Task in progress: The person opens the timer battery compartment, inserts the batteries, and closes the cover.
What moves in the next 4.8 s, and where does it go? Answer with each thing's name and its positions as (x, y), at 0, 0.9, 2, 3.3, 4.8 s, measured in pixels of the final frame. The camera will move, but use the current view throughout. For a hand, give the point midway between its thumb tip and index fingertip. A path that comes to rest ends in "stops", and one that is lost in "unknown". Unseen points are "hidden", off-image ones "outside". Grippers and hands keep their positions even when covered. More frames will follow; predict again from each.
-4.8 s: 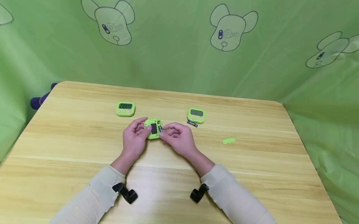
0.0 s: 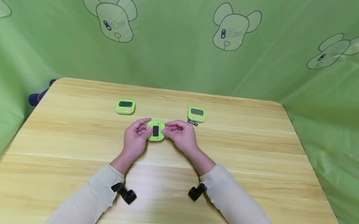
green digital timer: (155, 131) (154, 127) (158, 111) stops
green digital timer: (196, 115) (196, 115) (196, 115) (198, 113) (176, 137)
left hand: (161, 124) (158, 119) (161, 112) (200, 113) (183, 133)
right hand: (173, 128) (164, 129) (174, 112) (212, 115) (190, 135)

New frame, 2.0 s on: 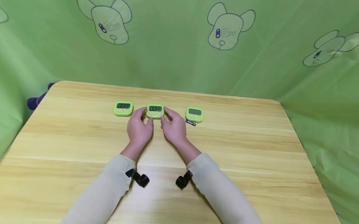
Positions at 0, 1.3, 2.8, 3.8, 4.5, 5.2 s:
green digital timer: (195, 115) (195, 113) (173, 138) stops
green battery cover: hidden hidden (182, 136) (183, 134) (196, 135) (195, 135)
left hand: (159, 113) (197, 113) (180, 133) stops
right hand: (171, 113) (210, 115) (187, 135) (188, 132) (205, 132) (203, 124)

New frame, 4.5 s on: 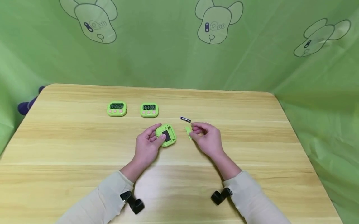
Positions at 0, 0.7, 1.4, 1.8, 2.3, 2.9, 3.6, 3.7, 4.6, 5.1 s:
black AAA battery: (185, 119) (186, 119) (191, 122) (186, 129) (173, 132) stops
right hand: (199, 128) (197, 120) (202, 122) (195, 125) (183, 133) (184, 136) (182, 136) (182, 135) (198, 126) (193, 130)

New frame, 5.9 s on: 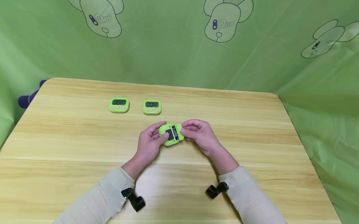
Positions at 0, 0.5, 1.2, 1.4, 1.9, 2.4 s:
green digital timer: (169, 134) (169, 134) (169, 137) (168, 134) (170, 127) (179, 121)
left hand: (177, 128) (176, 128) (177, 130) (175, 127) (173, 124) (181, 121)
right hand: (189, 129) (185, 129) (183, 133) (182, 129) (184, 130) (195, 118)

